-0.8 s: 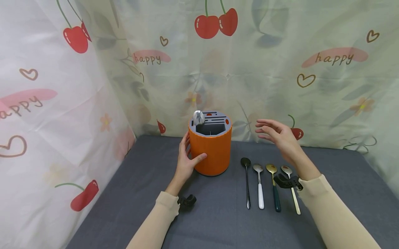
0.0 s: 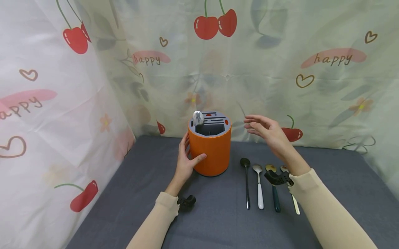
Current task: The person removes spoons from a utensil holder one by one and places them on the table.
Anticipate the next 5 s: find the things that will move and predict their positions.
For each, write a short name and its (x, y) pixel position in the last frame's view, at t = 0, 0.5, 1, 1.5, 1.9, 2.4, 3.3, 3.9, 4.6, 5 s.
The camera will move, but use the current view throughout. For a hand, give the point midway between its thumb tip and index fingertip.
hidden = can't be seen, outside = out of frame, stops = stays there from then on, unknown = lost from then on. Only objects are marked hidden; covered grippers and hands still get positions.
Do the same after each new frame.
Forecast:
white-handled steel spoon: (199, 118) (199, 118) (199, 118) (199, 118) (199, 118) (199, 118) (198, 121) (200, 122) (212, 110) (235, 96)
right hand: (246, 120) (234, 117) (222, 114) (210, 112) (205, 111) (200, 115) (197, 118) (199, 119) (216, 91) (240, 76)

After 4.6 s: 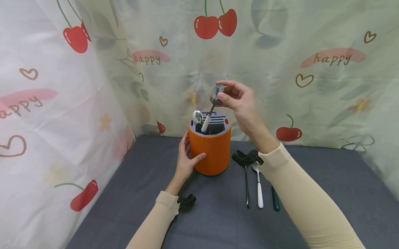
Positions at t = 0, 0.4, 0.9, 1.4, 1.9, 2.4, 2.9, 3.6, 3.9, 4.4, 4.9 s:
white-handled steel spoon: (212, 109) (235, 96) (254, 104) (261, 121) (270, 130) (281, 143) (297, 163) (308, 184) (308, 188) stops
right hand: (216, 90) (240, 76) (256, 82) (261, 99) (269, 107) (277, 119) (290, 137) (296, 158) (297, 162) (295, 166) (299, 167)

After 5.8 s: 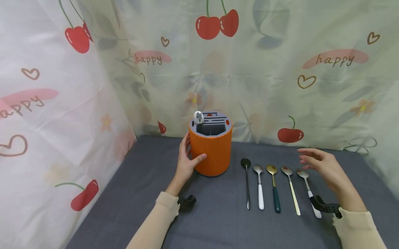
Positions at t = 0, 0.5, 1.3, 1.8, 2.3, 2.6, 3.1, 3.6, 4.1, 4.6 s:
right hand: (294, 152) (283, 152) (266, 133) (254, 124) (243, 120) (237, 118) (218, 114) (206, 114) (200, 116) (195, 120)

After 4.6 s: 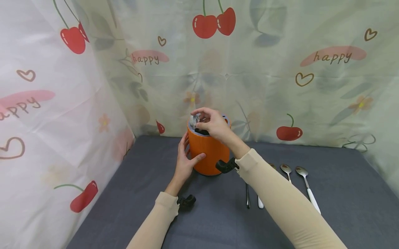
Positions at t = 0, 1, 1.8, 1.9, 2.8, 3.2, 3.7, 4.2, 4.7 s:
all-steel silver spoon: (195, 120) (215, 110) (238, 107) (241, 110) (257, 133) (269, 136) (293, 151) (313, 165) (322, 182)
right hand: (194, 119) (216, 95) (239, 88) (241, 90) (256, 114) (266, 120) (287, 127) (303, 139) (308, 154)

